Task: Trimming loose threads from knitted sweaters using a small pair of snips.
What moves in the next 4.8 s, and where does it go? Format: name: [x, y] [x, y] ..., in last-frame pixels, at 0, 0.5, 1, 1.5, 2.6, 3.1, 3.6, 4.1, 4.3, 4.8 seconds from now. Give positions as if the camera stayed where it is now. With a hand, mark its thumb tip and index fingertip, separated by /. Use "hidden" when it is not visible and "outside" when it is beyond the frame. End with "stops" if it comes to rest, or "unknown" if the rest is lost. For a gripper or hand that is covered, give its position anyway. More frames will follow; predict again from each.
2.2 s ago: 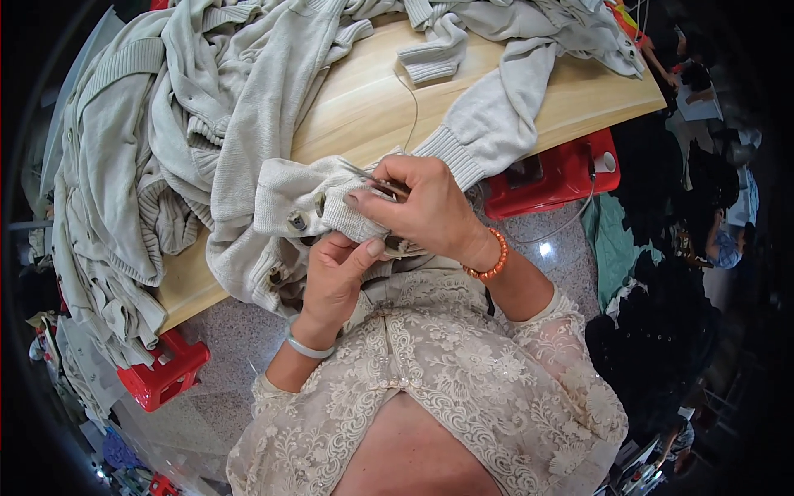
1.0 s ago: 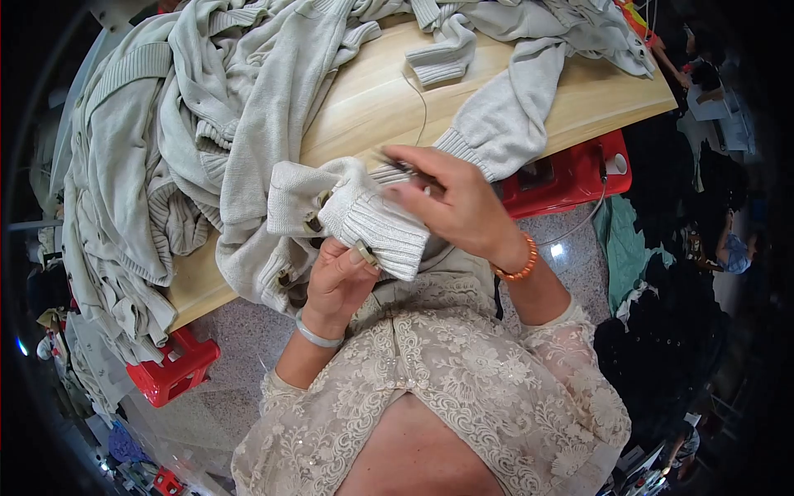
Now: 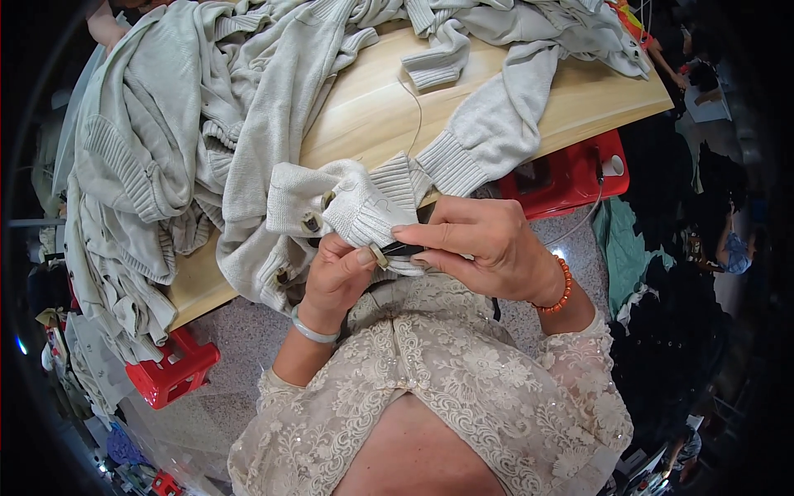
small black thread snips: [407, 248] [407, 247] [405, 239] [425, 209] [616, 113] [658, 116] [666, 106] [676, 94] [680, 88] [554, 54]
light grey buttoned knit sweater: [329, 217] [328, 219] [329, 216] [329, 208] [368, 188] [402, 208] [443, 146] [495, 204] [372, 45] [188, 24]
left hand: [361, 256]/[379, 225] [358, 255]/[380, 223] [361, 254]/[380, 223] [377, 226]/[393, 216] [346, 244]/[315, 209] [240, 267]/[234, 245] [505, 311]/[472, 71] [546, 205]/[548, 137] outside unknown
right hand: [433, 256]/[405, 231] [432, 255]/[409, 229] [427, 249]/[406, 222] [420, 221]/[414, 198] [587, 121]/[587, 103] [629, 113]/[628, 102] [499, 189]/[548, 135] [669, 114]/[647, 65] [659, 64]/[625, 30] [527, 42]/[506, 35]

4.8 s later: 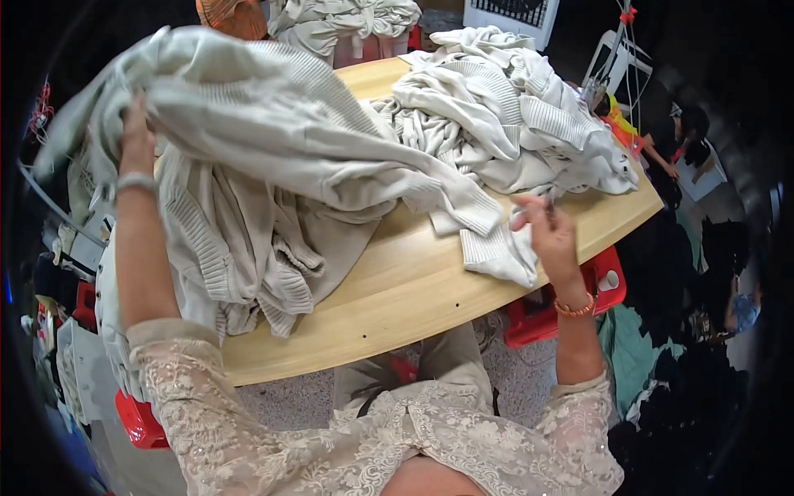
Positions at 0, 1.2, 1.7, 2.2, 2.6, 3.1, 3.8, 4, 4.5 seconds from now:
small black thread snips: [550, 213] [577, 312] [685, 365] [600, 194] [577, 157] [560, 133] [469, 273] [478, 211] [485, 133]
light grey buttoned knit sweater: [267, 124] [486, 313] [528, 394] [301, 29] [278, 145] [307, 160] [316, 159] [316, 156] [314, 178]
light grey buttoned knit sweater: [527, 112] [527, 112] [527, 112] [527, 112] [527, 112] [538, 110] [563, 156] [523, 162] [525, 142]
left hand: [139, 87]/[144, 90] [451, 326]/[413, 272] [527, 419]/[570, 327] outside [236, 160]/[233, 138] [291, 223]/[308, 199] [293, 215]/[313, 195] [298, 221]/[316, 198] [361, 313]/[362, 285]
right hand: [531, 206]/[516, 200] [527, 300]/[527, 300] [618, 363]/[595, 326] [581, 185]/[560, 181] [554, 170]/[557, 160] [556, 135]/[562, 125] [457, 281]/[455, 270] [467, 243]/[462, 235] [474, 141]/[486, 121]

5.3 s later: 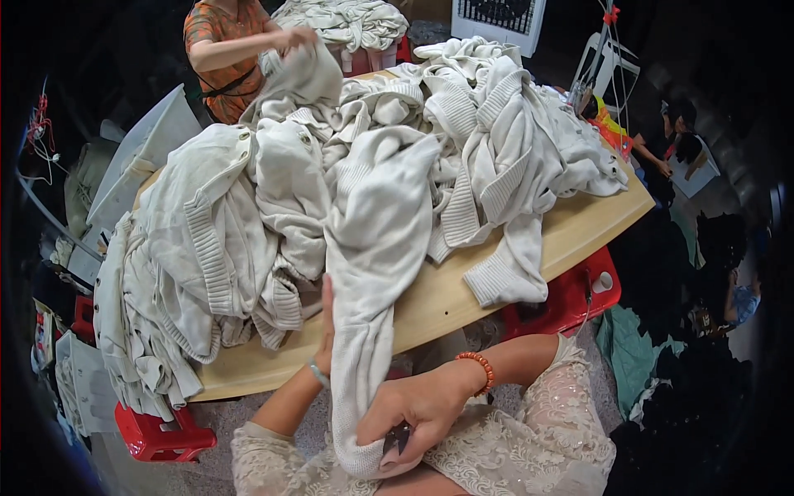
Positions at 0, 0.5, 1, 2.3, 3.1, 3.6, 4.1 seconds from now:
small black thread snips: [399, 436] [401, 421] [402, 412] [455, 368] [446, 268] [475, 267] [476, 265]
light grey buttoned knit sweater: [378, 236] [384, 326] [386, 333] [397, 338] [388, 316] [411, 309] [415, 313]
left hand: [348, 295]/[343, 274] [386, 419]/[398, 399] [376, 317]/[358, 282] [383, 326]/[389, 306] [277, 344]/[276, 333] [276, 327]/[275, 318] [305, 343]/[305, 332]
right hand: [393, 464]/[392, 446] [409, 328]/[403, 300] [391, 427]/[382, 422] [443, 380]/[436, 361] [458, 268]/[455, 257] [488, 267]/[486, 259] [483, 267]/[483, 256]

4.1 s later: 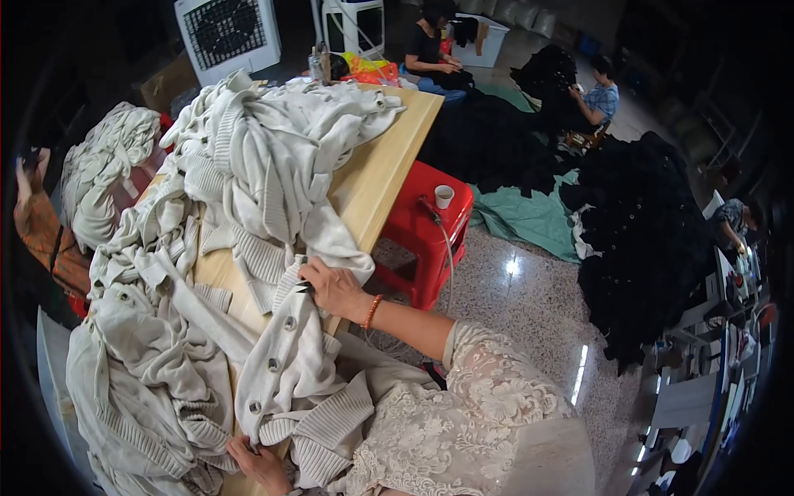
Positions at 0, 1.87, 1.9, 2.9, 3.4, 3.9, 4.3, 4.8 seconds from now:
small black thread snips: [306, 286] [312, 289] [311, 290] [300, 289] [320, 275] [346, 258] [363, 484] [326, 488]
light grey buttoned knit sweater: [292, 366] [293, 364] [293, 364] [285, 371] [286, 383] stops
left hand: [256, 450]/[246, 442] [270, 446]/[258, 447] [269, 446]/[257, 447] [254, 452]/[244, 444] [266, 451]/[244, 445] [289, 448]/[256, 440] [282, 451]/[248, 449] [278, 449]/[254, 446]
right hand: [314, 283]/[305, 275] [315, 289]/[303, 276] [314, 290]/[302, 276] [306, 289]/[296, 278] [323, 276]/[302, 268] [336, 273]/[318, 248] outside outside

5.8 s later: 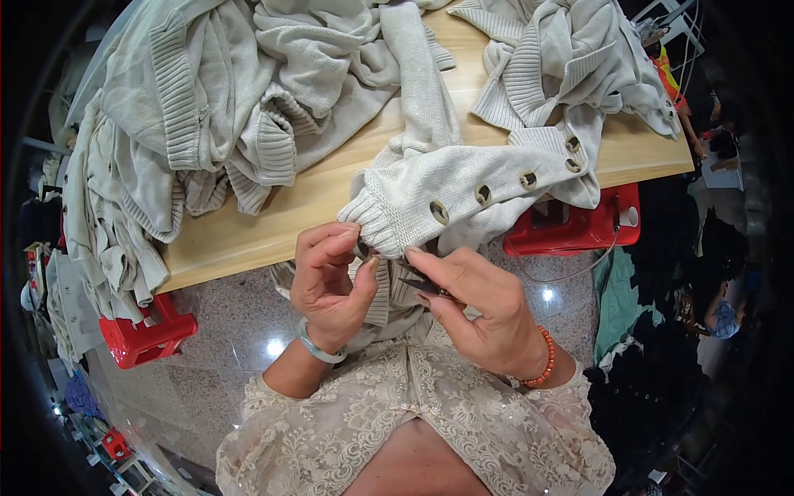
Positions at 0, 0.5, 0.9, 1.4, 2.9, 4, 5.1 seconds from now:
small black thread snips: [428, 285] [417, 268] [412, 262] [405, 256] [415, 275] [470, 253] [453, 283]
light grey buttoned knit sweater: [447, 192] [444, 191] [447, 190] [450, 189] [446, 176] [447, 208] [445, 207]
left hand: [373, 262]/[349, 233] [381, 270]/[360, 242] [383, 272]/[369, 246] [386, 271]/[375, 245] [325, 238]/[305, 205] [394, 249]/[409, 224] [377, 259]/[409, 226]
right hand: [432, 306]/[418, 247] [430, 284]/[420, 242] [428, 280]/[418, 238] [430, 271]/[418, 240] [409, 284]/[409, 299] [431, 249]/[424, 257] [455, 305]/[468, 257]

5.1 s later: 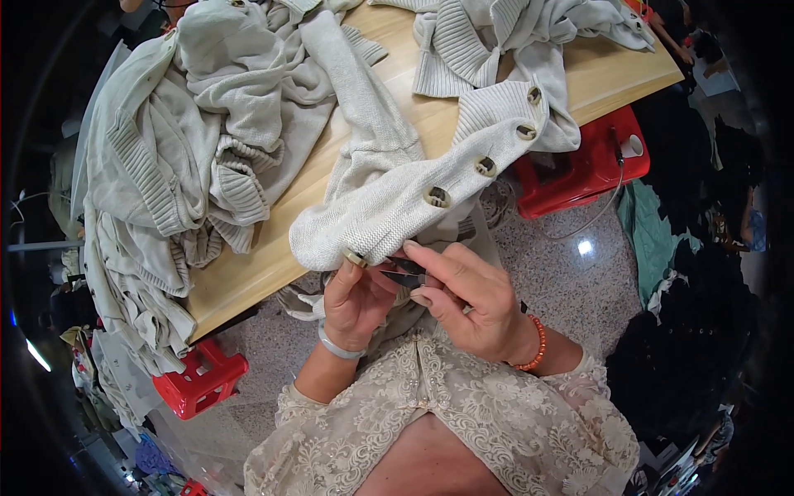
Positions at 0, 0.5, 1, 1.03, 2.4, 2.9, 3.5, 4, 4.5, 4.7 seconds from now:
small black thread snips: [409, 273] [402, 269] [394, 270] [394, 271] [395, 256] [385, 264] [405, 258] [404, 259] [401, 267] [417, 257]
light grey buttoned knit sweater: [397, 198] [394, 199] [398, 203] [398, 203] [422, 176] [405, 183] [404, 200] stops
left hand: [343, 266]/[369, 227] [343, 272]/[368, 231] [351, 272]/[378, 239] [351, 272]/[377, 239] [350, 252]/[377, 229] [339, 260]/[360, 228] [363, 263]/[379, 228] [358, 255]/[384, 234] [362, 265]/[382, 232] [370, 262]/[382, 228]
right hand: [420, 294]/[415, 244] [404, 288]/[410, 247] [405, 290]/[405, 246] [405, 290]/[404, 246] [411, 279]/[413, 238] [410, 286]/[406, 249] [423, 276]/[418, 237] [420, 277]/[415, 234] [423, 284]/[411, 249] [431, 271]/[423, 235]

